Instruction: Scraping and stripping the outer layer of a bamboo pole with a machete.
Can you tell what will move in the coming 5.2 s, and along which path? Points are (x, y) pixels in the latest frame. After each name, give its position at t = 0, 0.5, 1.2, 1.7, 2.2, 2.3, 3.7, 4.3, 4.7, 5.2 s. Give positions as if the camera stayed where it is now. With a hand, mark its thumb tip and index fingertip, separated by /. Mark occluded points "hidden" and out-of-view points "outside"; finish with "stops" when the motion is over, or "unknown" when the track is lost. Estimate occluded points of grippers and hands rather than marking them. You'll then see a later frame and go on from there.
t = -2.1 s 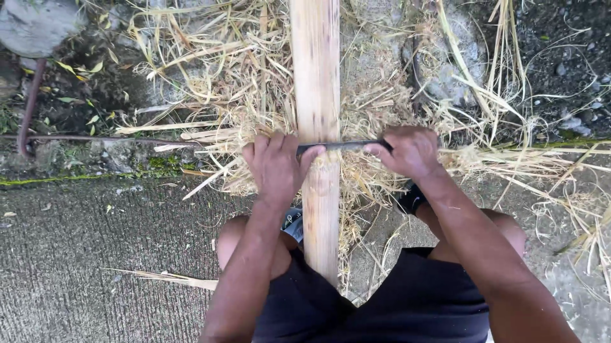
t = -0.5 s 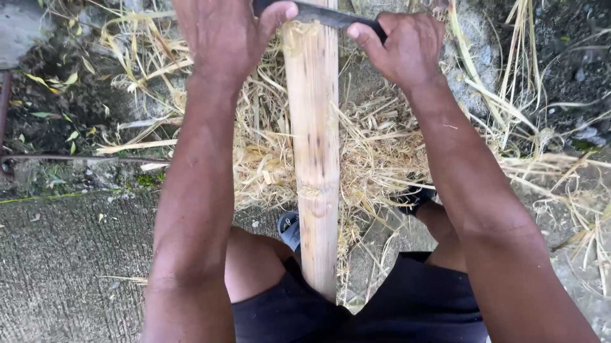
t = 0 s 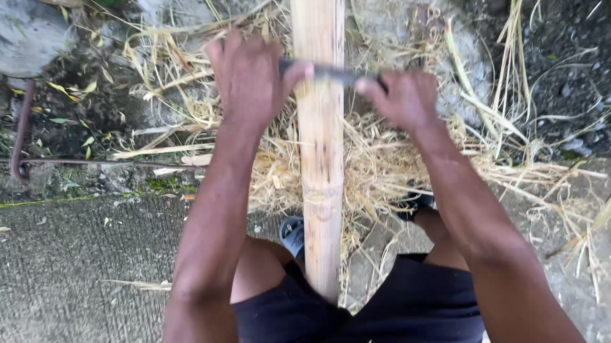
steel machete: (331, 73) (331, 40) (333, 87) (332, 117) (331, 101) (327, 93) outside (328, 127) (335, 191) (306, 151)
left hand: (313, 92)/(279, 88) (313, 41)/(274, 31) (312, 73)/(275, 71) (312, 119)/(278, 115) (306, 112)/(272, 112) (306, 99)/(269, 96) unknown
right hand: (358, 100)/(384, 115) (358, 54)/(384, 69) (357, 84)/(384, 101) (354, 117)/(377, 131) (354, 110)/(382, 117) (353, 101)/(382, 110) (358, 5)/(389, 11) (352, 130)/(378, 141) (355, 193)/(384, 193) (336, 171)/(353, 154)

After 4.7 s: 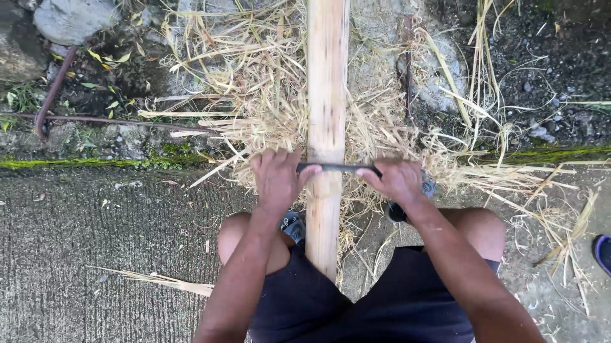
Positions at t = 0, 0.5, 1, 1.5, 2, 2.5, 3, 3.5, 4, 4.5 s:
steel machete: (340, 168) (317, 126) (319, 101) (319, 119) (319, 94) (315, 59) (311, 93) (317, 117) (315, 71) outside
left hand: (321, 169)/(297, 164) (283, 113)/(273, 107) (284, 84)/(274, 91) (285, 108)/(272, 112) (284, 88)/(271, 94) (273, 45)/(266, 56) (290, 77)/(275, 89) (287, 99)/(274, 113) (288, 51)/(275, 64) outside
right hand: (358, 173)/(383, 177) (342, 147)/(357, 134) (364, 84)/(365, 107) (352, 91)/(360, 106) (359, 68)/(363, 86) (354, 38)/(357, 52) (350, 71)/(351, 90) (350, 91)/(356, 105) (353, 49)/(357, 65) outside/(364, 7)

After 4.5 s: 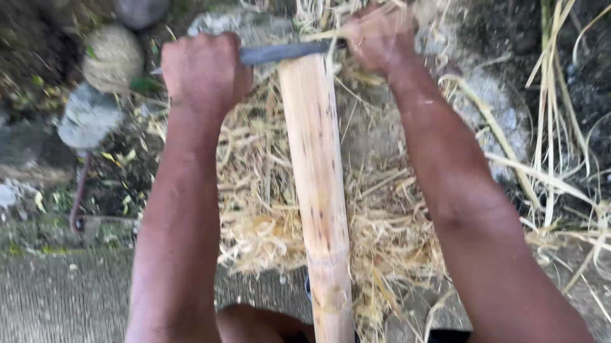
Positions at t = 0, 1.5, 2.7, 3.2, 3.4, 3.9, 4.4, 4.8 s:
steel machete: (291, 50) (318, 226) (347, 236) (343, 213) (363, 179) (420, 144) (407, 177) (378, 236)
pale bamboo pole: (321, 212) (321, 212) (321, 212) (344, 238) (347, 235) (321, 242) (350, 230) (344, 227)
left hand: (234, 66)/(226, 67) (271, 217)/(259, 231) (301, 254)/(294, 243) (379, 327)/(327, 291) (369, 327)/(323, 290) (346, 320)/(325, 292) (376, 315)/(349, 287) (370, 321)/(343, 289)
right hand: (350, 25)/(358, 43) (367, 175)/(387, 189) (397, 213)/(406, 229) (391, 221)/(402, 227) (427, 211)/(423, 235) (443, 227)/(435, 227) (433, 233)/(444, 226) (406, 276)/(419, 267)

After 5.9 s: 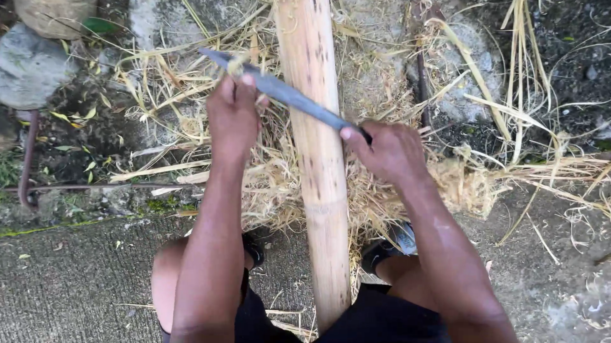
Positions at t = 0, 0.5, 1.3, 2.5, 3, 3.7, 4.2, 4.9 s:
steel machete: (310, 108) (304, 11) (321, 26) (332, 12) (332, 80) (308, 43) (329, 182) (335, 169)
left hand: (248, 77)/(262, 82) outside outside/(259, 6) unknown
right hand: (347, 133)/(368, 150) (323, 32)/(351, 59) (346, 48)/(379, 71) (338, 30)/(378, 42) (357, 96)/(400, 111) (336, 68)/(375, 84) (353, 197)/(372, 202) (357, 193)/(375, 200)

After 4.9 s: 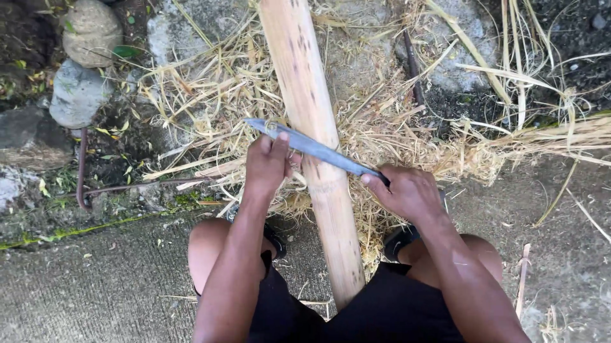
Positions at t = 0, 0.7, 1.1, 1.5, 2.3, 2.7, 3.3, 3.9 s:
steel machete: (339, 160) (350, 165) (351, 158) (349, 156) (340, 106) (298, 43) (335, 122) (363, 117)
left hand: (284, 136)/(293, 146) (290, 138)/(298, 149) (291, 128)/(298, 140) (290, 129)/(297, 139) (267, 82)/(275, 92) (225, 17)/(235, 31) (265, 105)/(275, 119) (293, 101)/(300, 116)
right hand: (363, 181)/(385, 187) (370, 182)/(393, 192) (370, 179)/(391, 184) (369, 179)/(391, 191) (361, 124)/(389, 136) (319, 53)/(352, 72) (358, 135)/(390, 140) (389, 135)/(424, 146)

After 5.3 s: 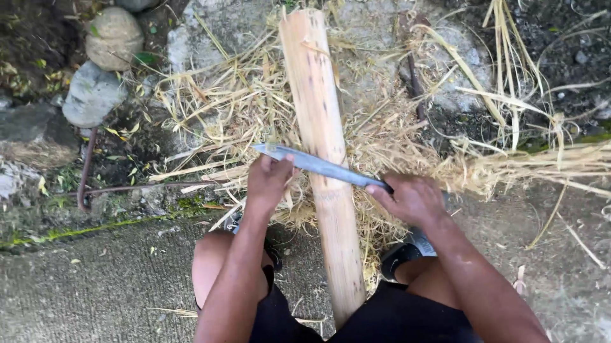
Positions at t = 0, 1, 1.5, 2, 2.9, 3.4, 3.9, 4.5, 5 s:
steel machete: (348, 176) (312, 31) (406, 161) (421, 155) (414, 115) (434, 146) (430, 81) (411, 98) (438, 99)
left hand: (291, 161)/(293, 161) (248, 4)/(254, 10) (374, 184)/(344, 142) (385, 190)/(359, 143) (376, 146)/(352, 103) (382, 188)/(357, 138) (375, 126)/(348, 77) (373, 132)/(347, 91) (374, 143)/(344, 102)
right hand: (367, 191)/(393, 196) (334, 53)/(365, 72) (431, 182)/(471, 191) (456, 174)/(503, 184) (454, 138)/(497, 144) (485, 167)/(533, 170) (495, 100)/(537, 116) (453, 115)/(494, 122) (511, 117)/(555, 120)

